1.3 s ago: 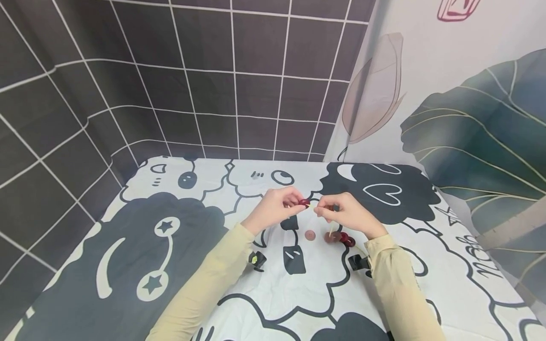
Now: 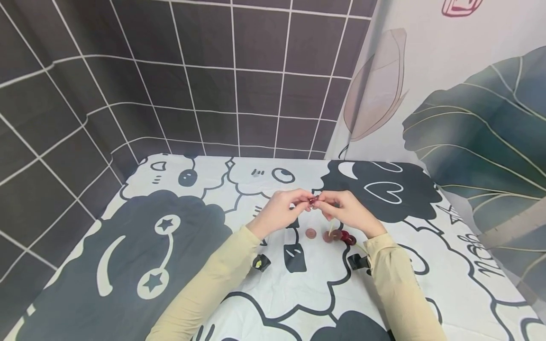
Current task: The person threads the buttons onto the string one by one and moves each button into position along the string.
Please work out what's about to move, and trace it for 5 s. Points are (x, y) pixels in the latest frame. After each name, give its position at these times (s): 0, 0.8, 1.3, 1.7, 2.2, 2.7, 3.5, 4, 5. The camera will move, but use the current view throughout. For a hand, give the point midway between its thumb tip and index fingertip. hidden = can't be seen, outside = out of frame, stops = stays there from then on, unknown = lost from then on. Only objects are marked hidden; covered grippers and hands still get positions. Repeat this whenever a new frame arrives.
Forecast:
dark red button: (312, 201) (312, 205) (322, 209) (325, 224) (328, 234) stops
pinkish-brown button: (311, 233) (311, 233) (311, 233) (311, 233) (311, 233) (311, 233) (311, 233) (310, 227) (308, 216)
thin pale yellow string: (328, 220) (324, 219) (316, 204) (317, 211) (318, 211) (319, 211) (328, 218) (333, 224) (333, 226)
left hand: (316, 202) (314, 204) (310, 200) (310, 199) (311, 199) (312, 200) (317, 217) (316, 248) (314, 221)
right hand: (320, 209) (321, 209) (329, 212) (334, 226) (336, 237) (332, 217) (327, 216) (330, 220) (329, 224)

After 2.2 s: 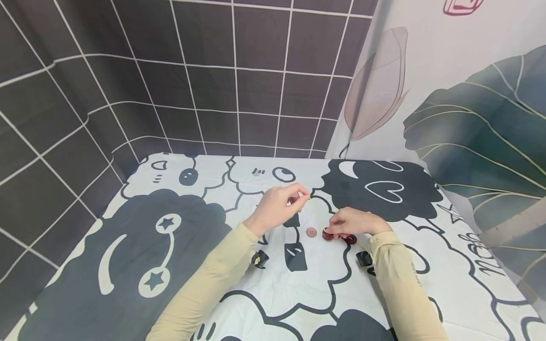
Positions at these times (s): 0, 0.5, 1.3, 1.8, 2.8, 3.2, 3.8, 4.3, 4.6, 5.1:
pinkish-brown button: (311, 232) (311, 232) (311, 232) (311, 227) (309, 215) (310, 211) (313, 213) (315, 211) (316, 209) (315, 206)
thin pale yellow string: (319, 210) (320, 210) (329, 217) (333, 223) stops
left hand: (312, 198) (313, 200) (318, 216) (317, 247) (315, 220) (316, 215) (319, 216) (320, 215) (320, 214) (322, 210)
right hand: (337, 236) (333, 216) (328, 215) (331, 219) (330, 223) (327, 220) (325, 220) (323, 218) (323, 215) (324, 212)

